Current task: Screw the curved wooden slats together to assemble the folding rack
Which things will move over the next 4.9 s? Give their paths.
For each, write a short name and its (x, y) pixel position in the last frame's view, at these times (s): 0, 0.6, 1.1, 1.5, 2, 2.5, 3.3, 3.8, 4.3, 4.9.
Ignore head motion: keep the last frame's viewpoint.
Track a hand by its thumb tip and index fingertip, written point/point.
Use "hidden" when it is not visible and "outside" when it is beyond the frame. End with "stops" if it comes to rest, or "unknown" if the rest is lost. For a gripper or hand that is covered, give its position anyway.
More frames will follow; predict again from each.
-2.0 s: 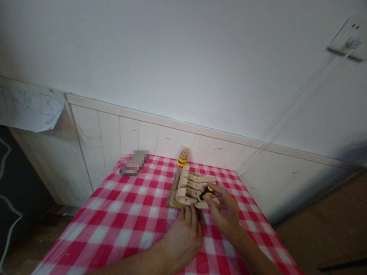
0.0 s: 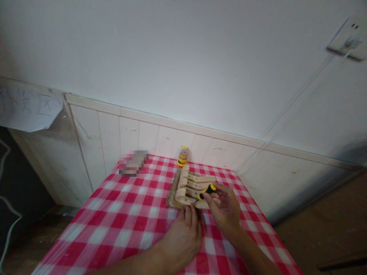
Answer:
yellow and black screwdriver: (206, 192) (196, 193) (195, 194) (196, 193) (195, 194) (196, 192) (195, 192) (204, 192) stops
right hand: (207, 192)/(212, 184) (199, 195)/(200, 185) (198, 195)/(194, 186) (198, 194)/(198, 184) (200, 196)/(197, 185) (199, 194)/(198, 183) (199, 195)/(198, 184) (207, 193)/(207, 182) stops

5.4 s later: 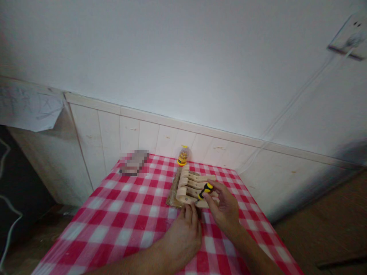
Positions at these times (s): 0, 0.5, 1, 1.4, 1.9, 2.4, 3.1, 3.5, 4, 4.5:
yellow and black screwdriver: (204, 192) (204, 192) (205, 192) (204, 192) (204, 191) (206, 192) (198, 190) (195, 192) stops
right hand: (206, 191)/(206, 180) (205, 191)/(204, 182) (204, 191)/(205, 182) (205, 192)/(205, 181) (206, 191)/(205, 180) (206, 191)/(207, 181) (200, 192)/(202, 183) (199, 194)/(196, 183) (197, 192)/(199, 182) (199, 194)/(196, 182)

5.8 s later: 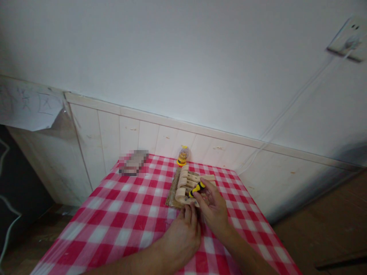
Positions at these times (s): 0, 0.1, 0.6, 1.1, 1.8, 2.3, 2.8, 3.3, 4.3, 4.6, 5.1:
yellow and black screwdriver: (196, 190) (195, 190) (195, 191) (195, 192) (194, 192) (194, 192) (195, 192) (195, 192) (202, 194) (202, 192) (204, 191)
right hand: (196, 192)/(197, 179) (196, 192)/(197, 180) (197, 193)/(197, 181) (198, 195)/(196, 183) (198, 194)/(196, 183) (197, 193)/(197, 183) (197, 193)/(199, 182) (199, 195)/(197, 184) (206, 194)/(201, 186) (205, 192)/(203, 182) (203, 191)/(203, 181)

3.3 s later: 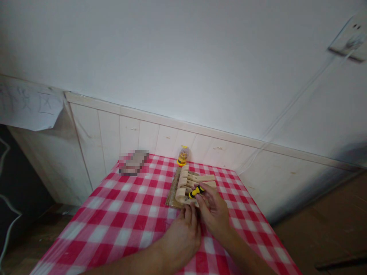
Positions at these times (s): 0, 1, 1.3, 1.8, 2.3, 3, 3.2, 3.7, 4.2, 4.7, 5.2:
yellow and black screwdriver: (195, 192) (202, 194) (202, 192) (204, 191) (204, 193) (204, 194) (204, 193) (203, 194) (203, 193) (199, 191) (197, 193)
right hand: (199, 195)/(197, 184) (206, 194)/(201, 186) (205, 192)/(203, 182) (204, 191)/(204, 181) (206, 192)/(206, 182) (204, 191)/(206, 185) (204, 191)/(205, 184) (206, 194)/(205, 183) (203, 192)/(203, 185) (200, 192)/(202, 183) (199, 194)/(199, 185)

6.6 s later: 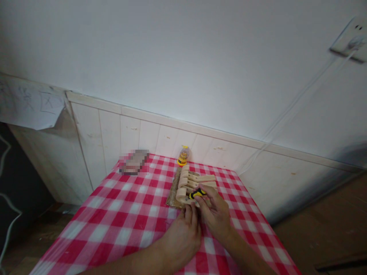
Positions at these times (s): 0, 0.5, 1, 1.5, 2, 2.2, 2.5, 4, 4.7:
yellow and black screwdriver: (197, 194) (205, 193) (205, 191) (205, 192) (200, 192) (198, 192) (197, 194) (205, 191) (206, 193)
right hand: (199, 195)/(197, 185) (207, 192)/(206, 182) (204, 191)/(204, 181) (202, 191)/(205, 182) (201, 194)/(203, 184) (200, 194)/(200, 184) (201, 195)/(198, 183) (206, 191)/(203, 179) (204, 191)/(206, 184)

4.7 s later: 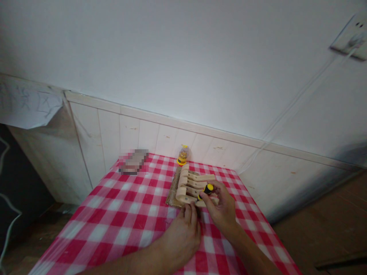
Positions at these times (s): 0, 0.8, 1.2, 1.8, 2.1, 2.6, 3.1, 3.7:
yellow and black screwdriver: (205, 192) (198, 192) (197, 193) (198, 191) (203, 190) stops
right hand: (203, 190)/(206, 183) (199, 194)/(199, 182) (200, 195)/(198, 183) (198, 193)/(199, 182) (203, 191)/(205, 180) (206, 190)/(205, 179) (204, 190)/(205, 181) (203, 189)/(207, 182)

